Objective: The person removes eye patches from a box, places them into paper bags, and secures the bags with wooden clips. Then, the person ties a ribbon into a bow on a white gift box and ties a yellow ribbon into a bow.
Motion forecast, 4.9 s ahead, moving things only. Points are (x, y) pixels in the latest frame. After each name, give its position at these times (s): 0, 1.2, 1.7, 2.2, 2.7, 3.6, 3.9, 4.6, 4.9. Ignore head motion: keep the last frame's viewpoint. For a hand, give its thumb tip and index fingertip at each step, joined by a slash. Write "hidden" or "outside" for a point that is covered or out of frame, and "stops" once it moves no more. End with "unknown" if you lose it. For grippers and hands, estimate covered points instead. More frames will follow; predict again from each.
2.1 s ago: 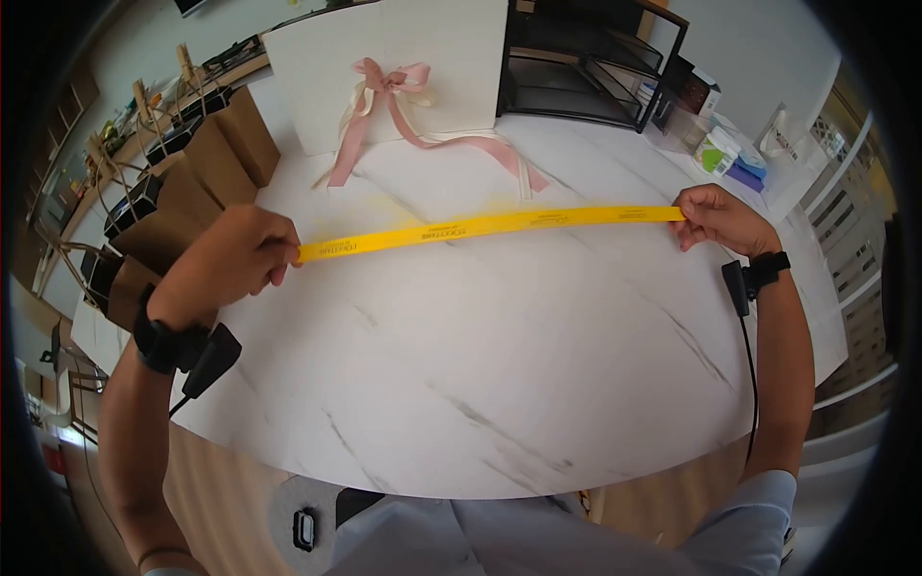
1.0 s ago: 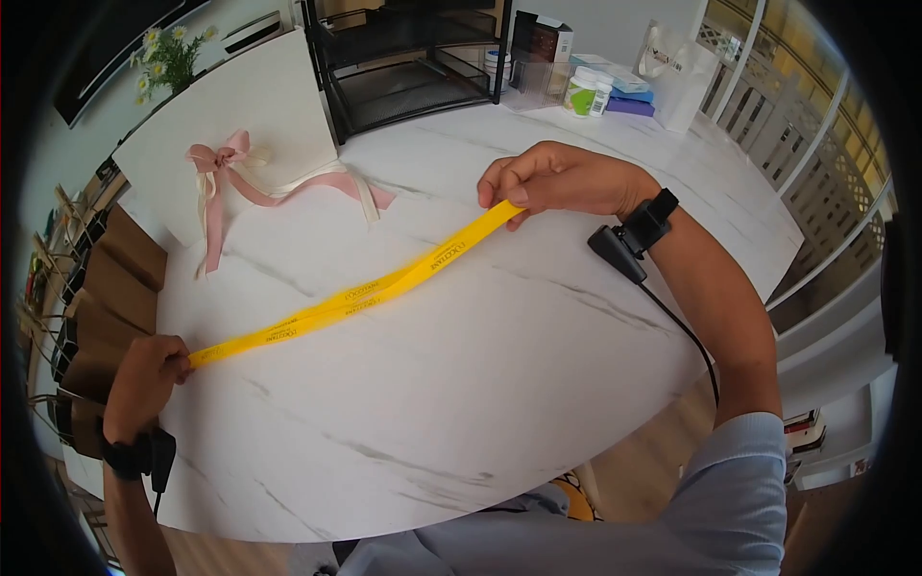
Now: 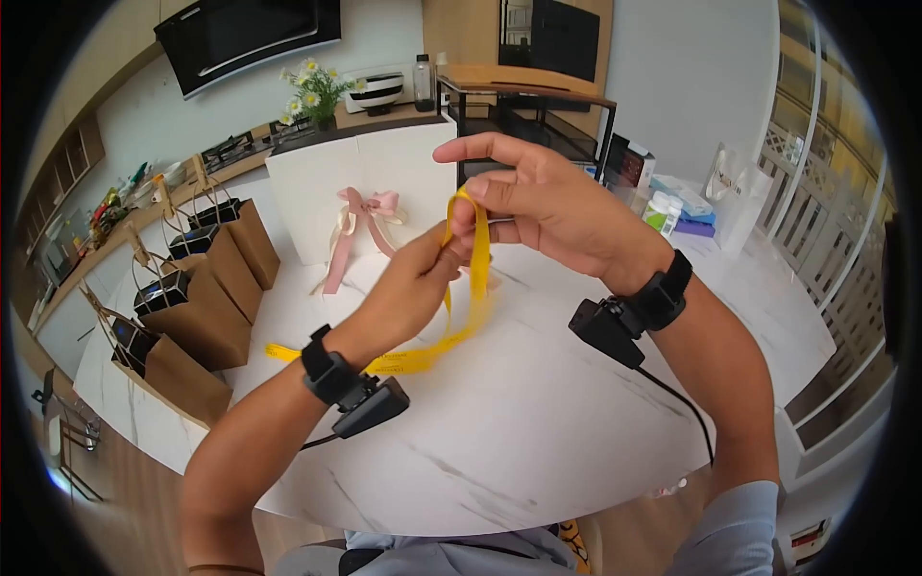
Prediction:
yellow printed ribbon: (468, 328) (460, 170) (379, 281) (365, 321) (379, 232) (402, 280) (397, 226) (439, 268) (450, 293)
left hand: (459, 246)/(477, 236) (347, 9)/outside (333, 111)/(332, 131) (328, 168)/(323, 183) (238, 158)/(238, 168) (325, 106)/(313, 130) (277, 166)/(272, 182) (275, 270)/(279, 283) (275, 309)/(275, 319)
right hand: (464, 194)/(436, 182) (383, 7)/(389, 8) (331, 140)/(328, 120) (333, 180)/(326, 161) (491, 283)/(489, 280) (372, 122)/(293, 185) (420, 220)/(401, 259) (519, 262)/(541, 290) (533, 281)/(555, 303)

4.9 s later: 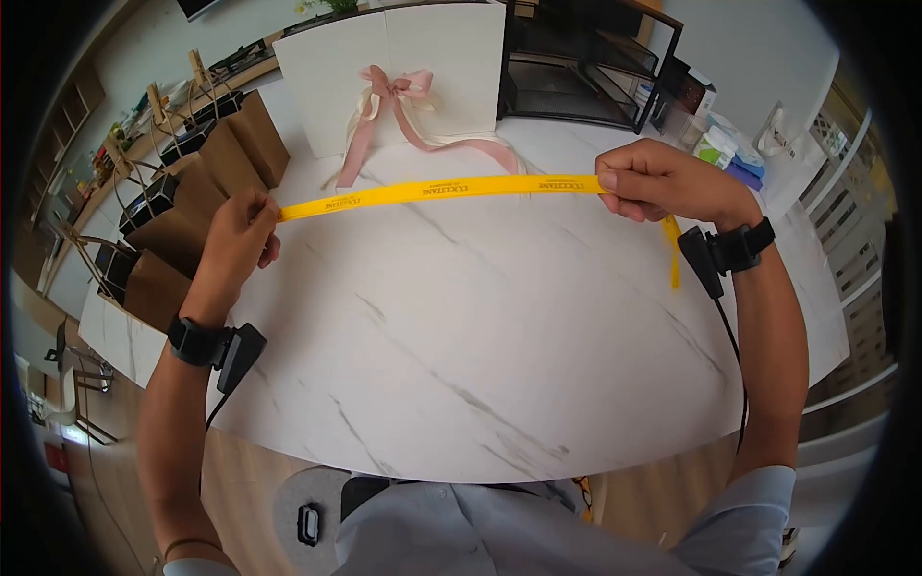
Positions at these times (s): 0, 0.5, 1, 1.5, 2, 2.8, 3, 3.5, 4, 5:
yellow printed ribbon: (497, 184) (505, 242) (541, 203) (482, 207) (471, 209) (494, 195) (495, 197) (505, 193) (500, 191) (504, 256)
left hand: (275, 205)/(275, 218) (410, 205)/(424, 180) (523, 211)/(520, 223) (414, 215)/(410, 224) (402, 220)/(401, 222) (404, 201)/(391, 211) (401, 202)/(388, 213) (406, 209)/(392, 218) (409, 211)/(400, 220) (440, 255)/(441, 260)
right hand: (600, 183)/(622, 214) (577, 210)/(601, 233) (587, 197)/(609, 219) (597, 193)/(602, 218) (617, 197)/(613, 202) (624, 190)/(618, 169) (629, 186)/(627, 175) (647, 177)/(646, 181) (648, 166)/(655, 162) (586, 173)/(565, 147)

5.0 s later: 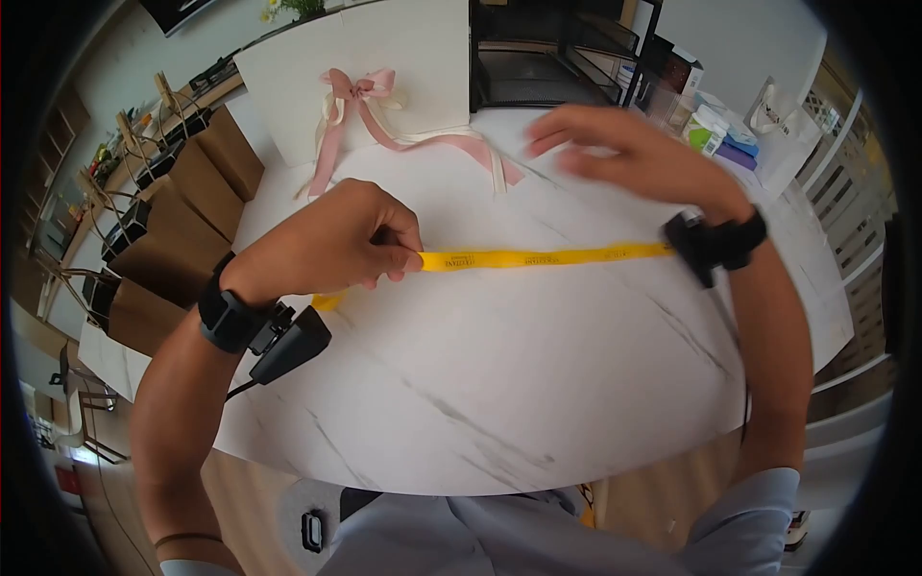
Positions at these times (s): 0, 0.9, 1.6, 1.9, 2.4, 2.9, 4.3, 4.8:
yellow printed ribbon: (475, 259) (407, 266) (432, 265) (446, 246) (433, 229) (411, 190) (270, 82) (224, 99)
left hand: (407, 262)/(409, 267) (333, 283)/(319, 313) (294, 293)/(279, 319) (263, 273)/(263, 264) (411, 231)/(426, 226) (390, 202)/(377, 228) outside outside
right hand: (558, 163)/(537, 136) (480, 245)/(495, 272) (522, 243)/(552, 266) (505, 226)/(537, 253) (445, 220)/(488, 249) (427, 184)/(469, 214) (305, 104)/(307, 180) (296, 98)/(303, 179)

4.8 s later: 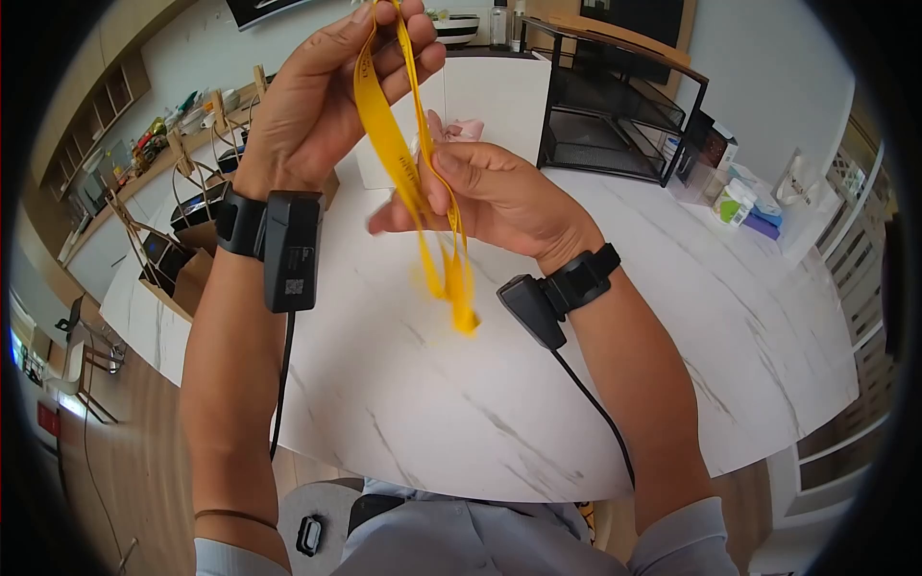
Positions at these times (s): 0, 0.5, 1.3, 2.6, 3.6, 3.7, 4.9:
yellow printed ribbon: (383, 122) (422, 131) (405, 157) (427, 141) (423, 118) (422, 121) (447, 179)
left hand: (364, 17)/(408, 18) (349, 0)/outside outside (398, 5)/(421, 7) (380, 1)/outside (374, 2)/outside (447, 76)/(463, 70)
right hand: (441, 141)/(434, 207) (448, 144)/(457, 205) (459, 203)/(431, 290) (456, 226)/(483, 304) (474, 249)/(493, 304) (477, 312)/(478, 331) (480, 133)/(434, 162)

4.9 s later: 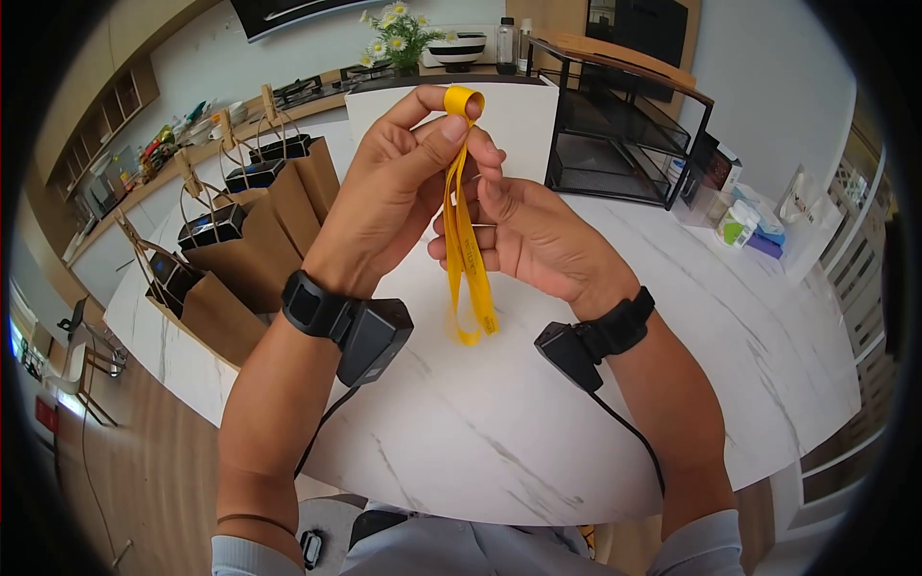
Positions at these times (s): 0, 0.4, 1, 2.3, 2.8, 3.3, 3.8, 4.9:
yellow printed ribbon: (460, 216) (460, 220) (483, 220) (480, 214) (500, 97) (429, 116) (431, 134) (487, 112)
left hand: (461, 113)/(476, 105) (465, 110)/(480, 116) (436, 109)/(462, 100) (445, 140)/(474, 165) (402, 143)/(416, 165) (383, 48)/(438, 63) (415, 60)/(437, 94) (412, 78)/(451, 106)
right hand: (494, 172)/(446, 196) (490, 160)/(448, 184) (486, 169)/(465, 201) (509, 155)/(487, 190) (648, 105)/(623, 114) (570, 43)/(533, 71) (500, 80)/(491, 112) (566, 78)/(547, 97)

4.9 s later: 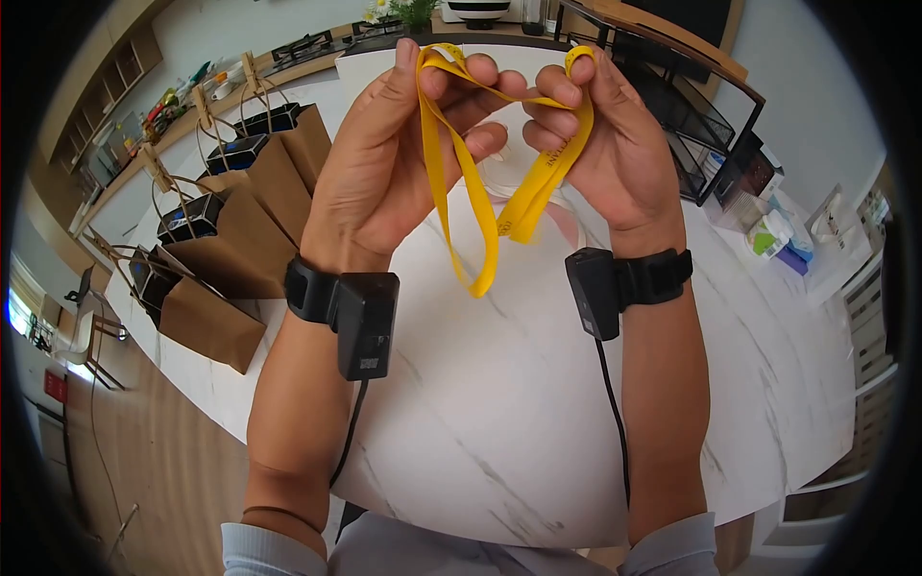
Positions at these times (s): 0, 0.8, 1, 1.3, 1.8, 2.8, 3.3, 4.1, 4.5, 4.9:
yellow printed ribbon: (497, 94) (508, 74) (503, 78) (507, 65) (463, 141) (415, 137) (413, 120) (551, 64) (461, 64) (407, 113)
left hand: (390, 46)/(443, 86) (432, 72)/(462, 48) (419, 64)/(451, 55) (431, 61)/(470, 45) (412, 50)/(469, 38) outside/(392, 70) outside/(468, 83) (337, 11)/(401, 36) (323, 15)/(394, 21) (371, 29)/(433, 29)
right hand: (612, 55)/(585, 78) (601, 52)/(570, 47) (601, 46)/(577, 40) (595, 47)/(572, 37) (601, 47)/(579, 33) (693, 22)/(647, 28) (630, 46)/(538, 104) (675, 6)/outside (605, 9)/(558, 11) (566, 48)/(510, 64)

